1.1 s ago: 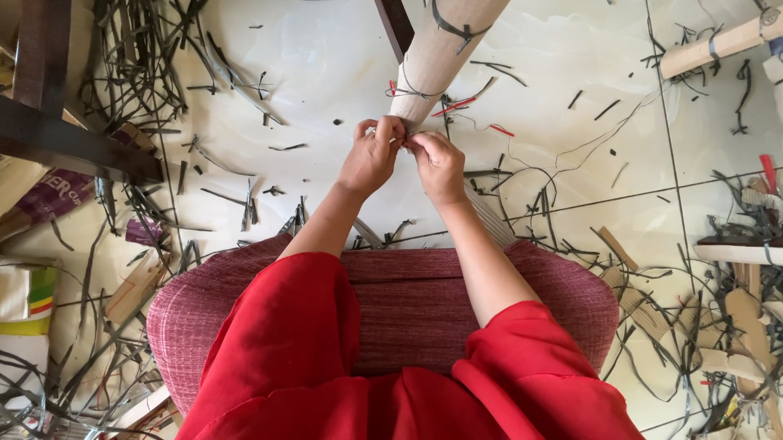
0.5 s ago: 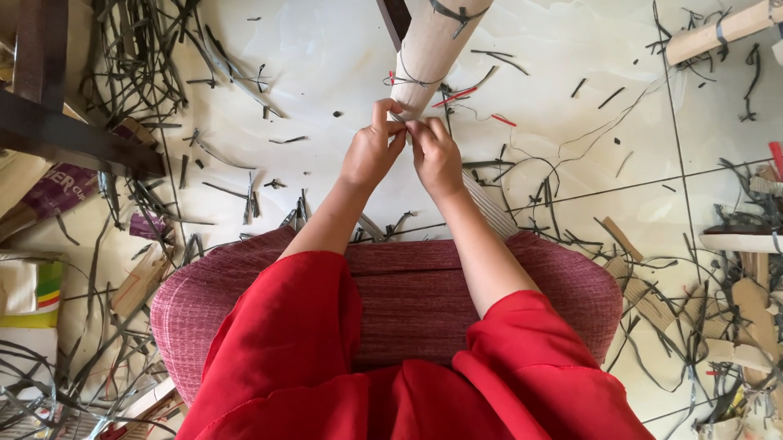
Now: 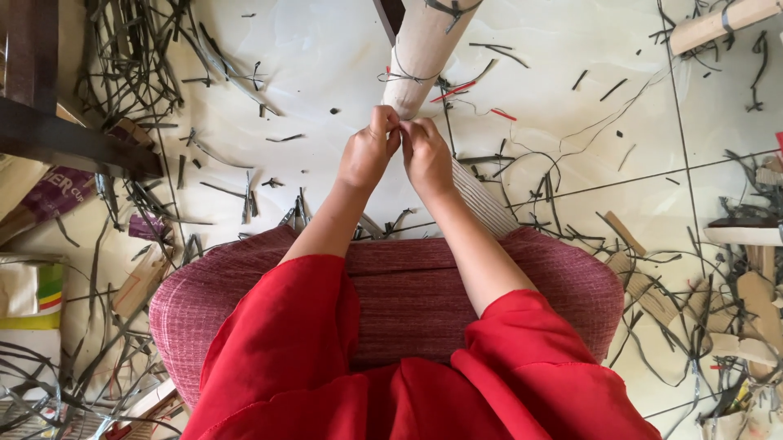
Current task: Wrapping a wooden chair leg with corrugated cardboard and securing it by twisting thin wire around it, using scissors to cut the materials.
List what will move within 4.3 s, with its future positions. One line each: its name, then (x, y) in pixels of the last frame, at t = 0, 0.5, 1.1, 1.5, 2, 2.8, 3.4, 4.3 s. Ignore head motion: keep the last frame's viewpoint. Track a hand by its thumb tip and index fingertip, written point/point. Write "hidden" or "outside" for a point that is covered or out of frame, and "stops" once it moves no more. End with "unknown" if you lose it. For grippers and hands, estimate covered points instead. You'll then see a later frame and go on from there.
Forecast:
black-handled scissors: (372, 227) (372, 227) (372, 227) (372, 227) (364, 219) (385, 192) (442, 205) (429, 182)
left hand: (395, 134)/(391, 123) (398, 137)/(386, 118) (379, 120)/(382, 127) (385, 127)/(383, 132) (375, 128)/(373, 130) (390, 195)/(370, 181) (367, 193)/(340, 160) (369, 121)/(367, 120)
right hand: (404, 130)/(401, 124) (402, 136)/(400, 131) (424, 128)/(426, 120) (403, 147)/(414, 141) (362, 230)/(380, 214) (401, 218)/(406, 218) (449, 229)/(457, 220) (432, 207)/(446, 213)

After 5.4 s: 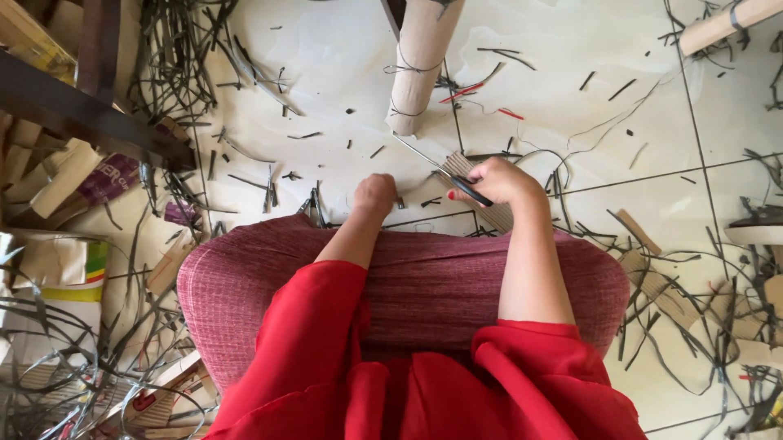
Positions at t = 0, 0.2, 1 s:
black-handled scissors: (449, 175) (474, 183) (462, 209)
left hand: (390, 199)/(389, 196) (392, 188)/(402, 187) outside
right hand: (444, 199)/(472, 204) (464, 207)/(489, 211) (451, 217)/(479, 226)

